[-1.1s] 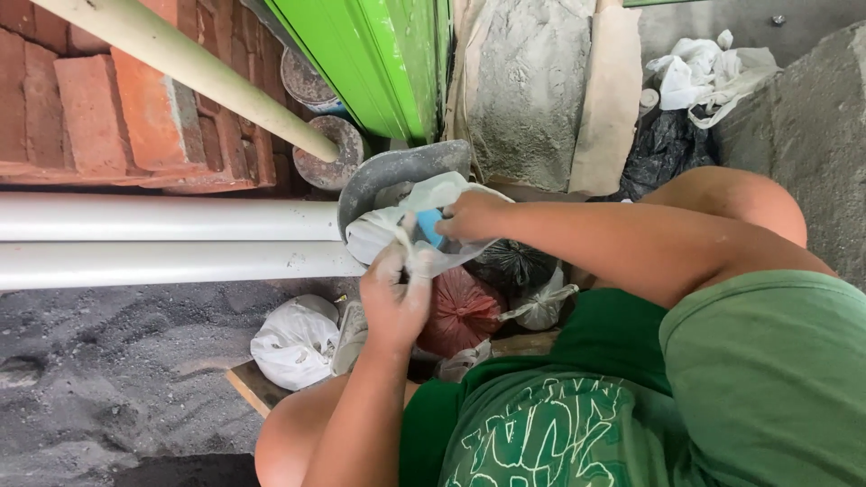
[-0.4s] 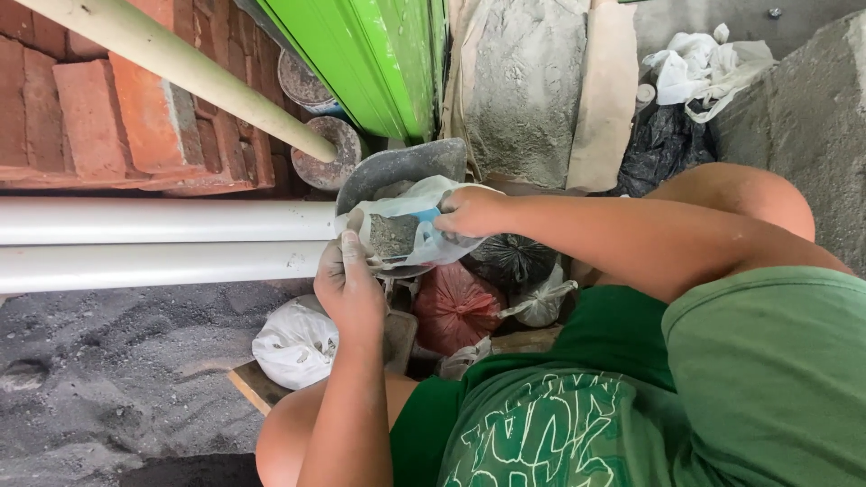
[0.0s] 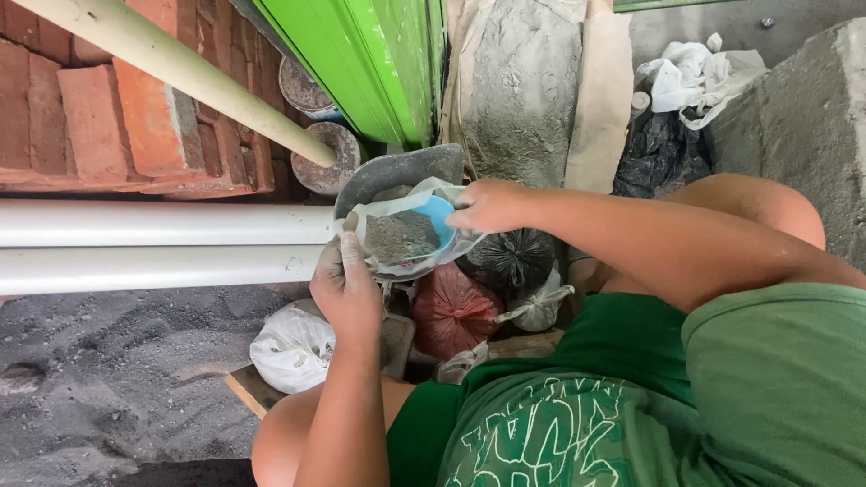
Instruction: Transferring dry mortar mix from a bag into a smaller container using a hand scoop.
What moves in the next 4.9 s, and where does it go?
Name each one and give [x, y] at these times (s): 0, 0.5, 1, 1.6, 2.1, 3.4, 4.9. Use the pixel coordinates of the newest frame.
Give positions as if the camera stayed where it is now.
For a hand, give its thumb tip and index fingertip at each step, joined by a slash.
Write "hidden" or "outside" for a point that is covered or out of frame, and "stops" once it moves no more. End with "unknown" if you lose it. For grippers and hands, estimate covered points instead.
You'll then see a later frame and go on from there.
blue plastic hand scoop: [417, 227] [442, 226] [523, 159] [575, 91] [586, 90] [559, 108] [575, 43]
left hand: [341, 234]/[370, 258] [339, 238]/[363, 247] [344, 236]/[366, 242] [374, 272]/[389, 280] [362, 288]/[367, 274] [366, 293]/[377, 288] [361, 291]/[374, 284]
right hand: [448, 222]/[465, 240] [486, 211]/[517, 223] [580, 147]/[601, 161] [618, 97]/[643, 99] [618, 95]/[633, 110] [590, 102]/[607, 92] [591, 52]/[614, 67]

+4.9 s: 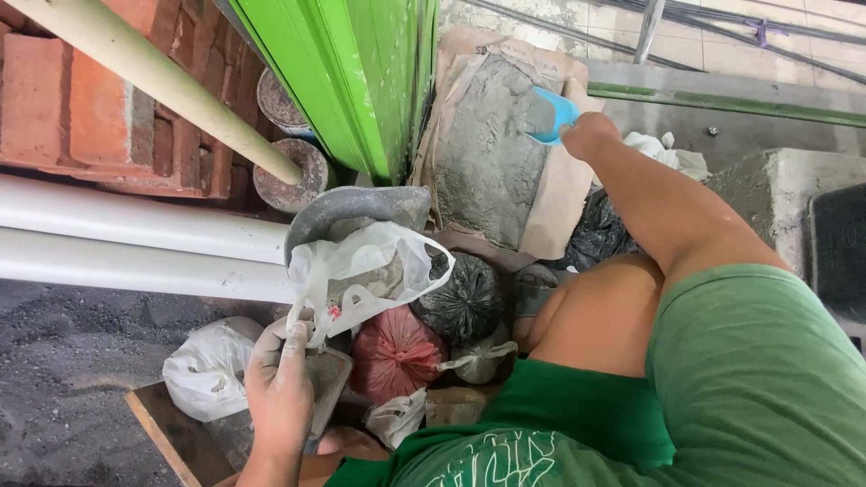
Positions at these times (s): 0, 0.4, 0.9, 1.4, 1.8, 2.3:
blue plastic hand scoop: [548, 116] [549, 94] [537, 116] [529, 125] [490, 147] [394, 257]
translucent white plastic bag with handles: [363, 275] [362, 270] [360, 276] [359, 285] [356, 300] [362, 322]
left hand: [297, 328]/[313, 321] [299, 323]/[314, 315] [295, 329]/[311, 324] [290, 317]/[300, 328] [282, 280]/[310, 295] [269, 294]/[308, 321]
right hand: [561, 127]/[579, 145] [560, 109]/[576, 128] [556, 127]/[576, 135] [574, 145]/[577, 136] [539, 156]/[544, 135] [442, 252]/[467, 244]

